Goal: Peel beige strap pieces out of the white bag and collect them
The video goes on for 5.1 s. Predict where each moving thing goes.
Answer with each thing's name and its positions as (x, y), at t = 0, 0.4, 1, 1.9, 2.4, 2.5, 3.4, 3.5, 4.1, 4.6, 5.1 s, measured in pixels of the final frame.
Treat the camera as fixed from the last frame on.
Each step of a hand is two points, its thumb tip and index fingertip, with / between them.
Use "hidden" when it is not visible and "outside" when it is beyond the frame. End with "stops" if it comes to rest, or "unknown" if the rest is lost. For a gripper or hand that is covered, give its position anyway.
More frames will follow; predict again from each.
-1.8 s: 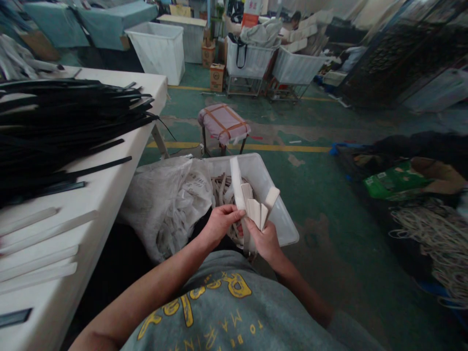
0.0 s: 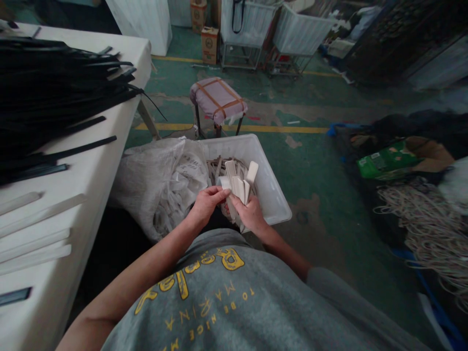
bundle of beige straps: (241, 186) (249, 184) (255, 189) (298, 187) (226, 170) (217, 171) (251, 169) (264, 158) (237, 179) (260, 167) (283, 161)
translucent white sleeve strip: (225, 183) (223, 186) (233, 195) (193, 185) (213, 225) (212, 225) hidden hidden hidden hidden hidden
left hand: (232, 192)/(228, 197) (229, 193)/(226, 197) (231, 180)/(241, 193) (177, 146)/(184, 148) (208, 178)/(218, 187) (214, 180)/(220, 198) (230, 203)/(228, 219) (232, 209)/(229, 226) (234, 206)/(236, 228) (230, 207)/(231, 220) (191, 208)/(190, 200)
right hand: (228, 194)/(228, 201) (235, 189)/(231, 185) (243, 205)/(240, 212) (285, 193)/(285, 200) (212, 181)/(221, 195) (206, 183)/(219, 195) (229, 178)/(232, 181) (238, 169)/(240, 174) (223, 197)/(234, 202) (238, 179)/(248, 194) (262, 166)/(267, 173)

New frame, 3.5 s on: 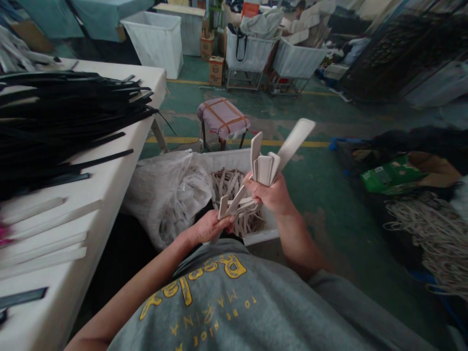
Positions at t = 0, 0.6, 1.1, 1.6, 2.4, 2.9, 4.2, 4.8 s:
bundle of beige straps: (265, 170) (241, 189) (262, 177) (283, 173) (266, 172) (203, 215) (189, 165) (177, 153)
translucent white sleeve strip: hidden hidden hidden hidden hidden hidden (173, 186) (170, 201)
left hand: (236, 217)/(233, 234) (238, 213)/(240, 236) (234, 215)/(235, 228) (196, 216)/(195, 209) (193, 215)/(194, 210) (195, 224)/(197, 226) unknown
right hand: (242, 179)/(243, 184) (228, 205)/(238, 211) (242, 188)/(251, 203) (264, 177)/(269, 184) (254, 176)/(248, 183) (196, 230)/(203, 234) (179, 179)/(183, 183) (164, 172)/(169, 175)

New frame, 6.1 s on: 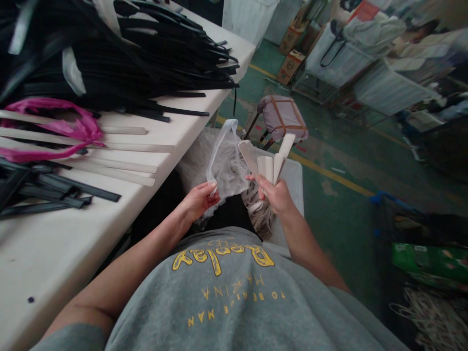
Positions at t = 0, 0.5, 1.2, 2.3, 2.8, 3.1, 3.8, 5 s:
bundle of beige straps: (268, 169) (256, 209) (252, 207) (304, 230) (312, 235) (299, 232) (281, 223) (272, 217)
translucent white sleeve strip: (216, 151) (206, 158) (203, 159) (288, 178) (311, 185) (308, 180) (287, 186) (272, 200)
left hand: (219, 183)/(213, 189) (219, 181)/(215, 189) (220, 186)/(215, 192) (301, 216)/(287, 218) (313, 218)/(298, 220) (307, 220)/(291, 221) (290, 211)/(278, 212) (274, 207)/(267, 209)
right hand: (256, 175)/(248, 180) (246, 218)/(247, 229) (245, 214)/(246, 224) (291, 228)/(278, 234) (301, 231)/(284, 234) (293, 230)/(278, 236) (276, 223)/(266, 226) (266, 225)/(262, 227)

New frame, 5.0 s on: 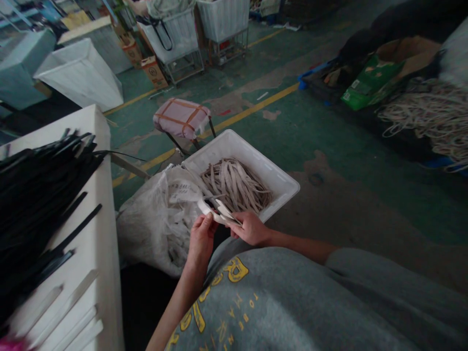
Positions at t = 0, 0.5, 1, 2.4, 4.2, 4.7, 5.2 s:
bundle of beige straps: (225, 214) (227, 218) (220, 219) (206, 229) (168, 193) (180, 191) (192, 188)
translucent white sleeve strip: (205, 208) (213, 216) (205, 215) (186, 242) hidden hidden hidden
left hand: (210, 213)/(212, 217) (222, 222)/(222, 225) (212, 222)/(213, 225) (203, 227)/(206, 226) (182, 222)/(196, 214) unknown
right hand: (226, 225)/(226, 230) (229, 228)/(230, 233) (224, 229)/(226, 235) (209, 228)/(202, 228) (154, 211)/(164, 212) unknown

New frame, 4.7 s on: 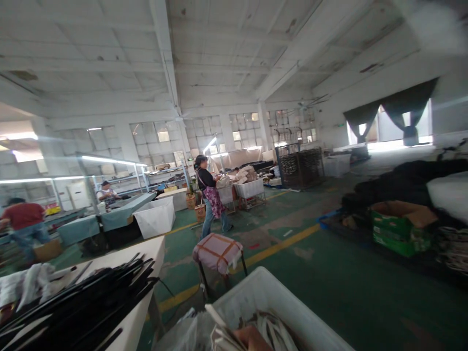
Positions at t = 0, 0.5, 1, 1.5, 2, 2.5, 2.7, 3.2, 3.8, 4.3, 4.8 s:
bundle of beige straps: (230, 334) (242, 332) (260, 291) (256, 316) outside outside outside outside outside outside outside

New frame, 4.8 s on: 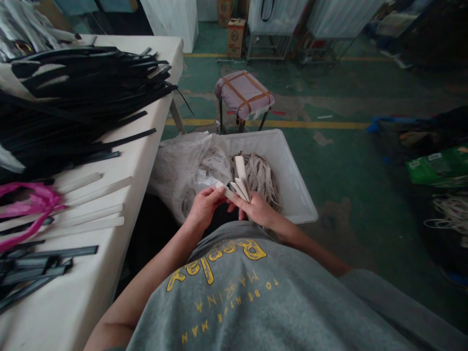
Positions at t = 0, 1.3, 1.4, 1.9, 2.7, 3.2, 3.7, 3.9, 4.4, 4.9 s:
bundle of beige straps: (239, 190) (278, 201) (273, 201) (274, 194) (272, 190) (272, 199) (264, 215) (261, 214) (271, 211) (278, 205)
translucent white sleeve strip: (213, 183) (258, 161) (253, 163) (260, 170) (255, 170) (244, 172) (236, 185) (236, 186) (240, 189) (243, 170)
left hand: (224, 188)/(223, 191) (269, 179)/(263, 184) (267, 181)/(261, 186) (265, 182)/(260, 189) (262, 179)/(258, 185) (248, 171)/(249, 179) (234, 181)/(239, 187) (235, 183)/(239, 187) (241, 184)/(242, 195) (246, 173)/(241, 184)
right hand: (231, 198)/(230, 208) (268, 199)/(258, 209) (265, 200)/(257, 212) (263, 196)/(255, 207) (261, 193)/(252, 204) (261, 200)/(254, 210) (254, 219)/(253, 228) (254, 220)/(253, 228) (262, 216)/(264, 229) (266, 208)/(266, 222)

